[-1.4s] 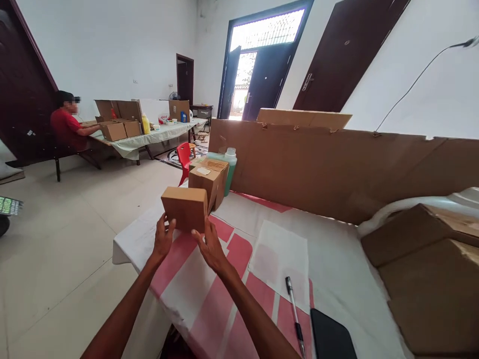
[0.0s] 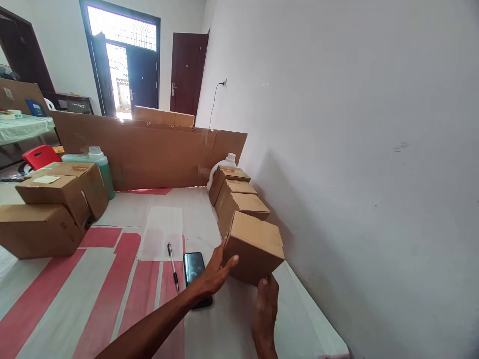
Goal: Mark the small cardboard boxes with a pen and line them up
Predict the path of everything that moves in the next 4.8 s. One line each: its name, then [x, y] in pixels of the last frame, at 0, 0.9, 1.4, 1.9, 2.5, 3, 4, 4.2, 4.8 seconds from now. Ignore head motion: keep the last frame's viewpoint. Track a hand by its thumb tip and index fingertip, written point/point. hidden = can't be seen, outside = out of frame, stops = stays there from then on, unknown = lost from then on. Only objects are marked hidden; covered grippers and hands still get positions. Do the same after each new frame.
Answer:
cardboard box with white label: [253, 248] [133, 254] [116, 265] [127, 263] [106, 279] [116, 315] [119, 311] stops
pen with black grip: [173, 267] [173, 267] [173, 267] [173, 267] [173, 267] [169, 263] [161, 289] [151, 295] [207, 268]
left hand: [234, 255]/[228, 237] [114, 320]/[106, 286] [125, 318]/[108, 279] [105, 289]/[92, 260] [83, 259]/[85, 234] [126, 289]/[121, 261] [139, 295]/[127, 256] stops

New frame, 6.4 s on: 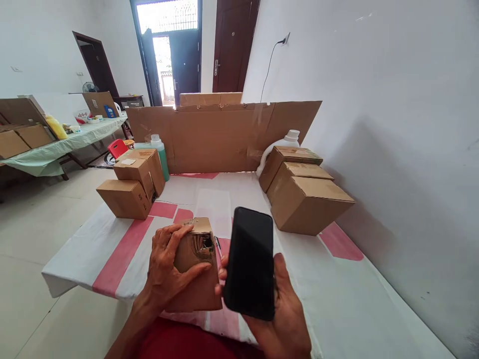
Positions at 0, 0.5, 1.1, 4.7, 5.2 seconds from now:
cardboard box with white label: [195, 267] [185, 228] [185, 227] [110, 220] [110, 220]
small cardboard box with torn corner: [311, 206] [311, 206] [311, 206] hidden [205, 197]
black smartphone: [250, 262] [211, 292] [213, 292] [270, 262] [270, 262]
left hand: [204, 258]/[192, 228] [182, 247]/[190, 232] [187, 249]/[191, 231] unknown
right hand: [273, 250]/[234, 247] [225, 267]/[189, 298] [226, 272]/[186, 289] unknown

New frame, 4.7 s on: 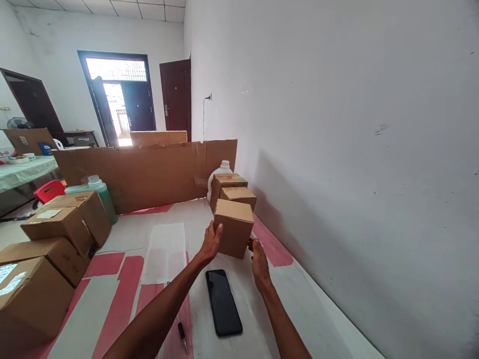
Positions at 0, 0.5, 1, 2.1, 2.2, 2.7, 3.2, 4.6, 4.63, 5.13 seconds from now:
small cardboard box with torn corner: hidden [145, 241] [110, 268] [97, 320] [98, 322] [68, 347] [121, 350] [122, 340] [121, 340] [121, 345]
pen with black grip: [180, 324] [180, 324] [180, 324] [180, 324] [180, 324] [180, 324] [211, 282] [223, 269] [213, 275] [176, 324]

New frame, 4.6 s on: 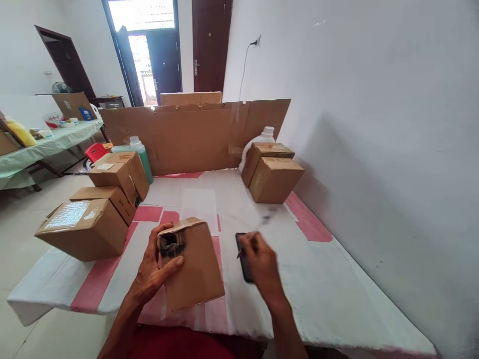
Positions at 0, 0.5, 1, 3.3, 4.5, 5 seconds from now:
small cardboard box with torn corner: [192, 264] [189, 267] [192, 267] [188, 232] hidden [173, 238]
pen with black grip: [256, 234] [220, 265] stops
black smartphone: [245, 257] [245, 257] [244, 258] [170, 311] [251, 251] [251, 251]
left hand: [182, 256]/[172, 228] [183, 257]/[173, 228] [181, 260]/[172, 230] [182, 266]/[171, 232] unknown
right hand: [237, 239]/[241, 249] [234, 257]/[240, 257] [238, 270]/[255, 264] [206, 283]/[164, 313] [222, 255]/[229, 242] [198, 231]/[198, 222]

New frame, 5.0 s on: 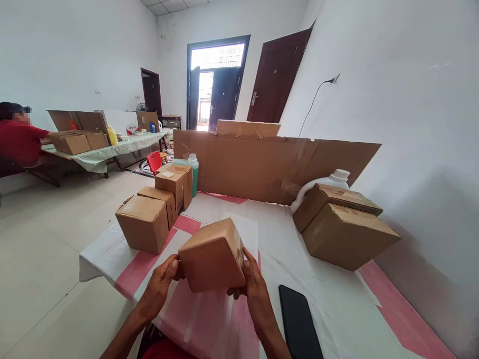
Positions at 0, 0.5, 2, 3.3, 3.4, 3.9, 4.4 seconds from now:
small cardboard box with torn corner: [213, 256] [196, 211] [185, 206] stops
taped cardboard box with dark corner: [349, 237] [349, 237] [318, 230] [233, 255] [239, 258] [229, 301] [221, 328]
left hand: [179, 260]/[190, 262] [190, 224]/[181, 213] [299, 225]/[292, 223] [217, 268]/[218, 236] [227, 278]/[224, 235] [209, 267]/[207, 240] [208, 279]/[205, 259]
right hand: [247, 261]/[242, 250] [217, 198]/[210, 211] unknown

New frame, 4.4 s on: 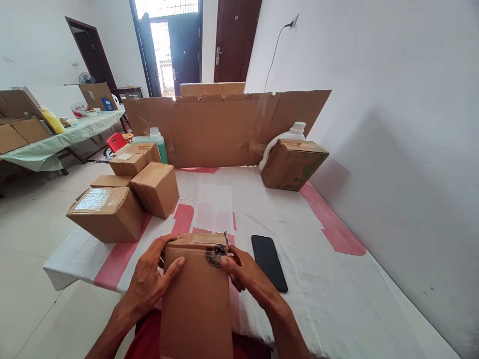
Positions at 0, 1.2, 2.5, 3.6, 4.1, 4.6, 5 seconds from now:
taped cardboard box with dark corner: [196, 297] [209, 303] [189, 296] [198, 298] [188, 303] stops
pen with black grip: [227, 240] [237, 257] [233, 253] [240, 252] [228, 251] [228, 251] hidden
black smartphone: [269, 262] [269, 262] [269, 262] [269, 262] [264, 256] [257, 276] [231, 288]
left hand: [181, 256]/[178, 237] [208, 249]/[204, 245] [220, 276]/[209, 246] [214, 268]/[205, 245] [214, 272]/[205, 246] [218, 271]/[207, 245] [202, 261]/[205, 248]
right hand: [218, 255]/[212, 253] [238, 256]/[241, 264] [234, 257]/[231, 259] [247, 262]/[251, 262] [258, 259]/[266, 262] [283, 274]/[245, 267] [249, 269]/[209, 274]

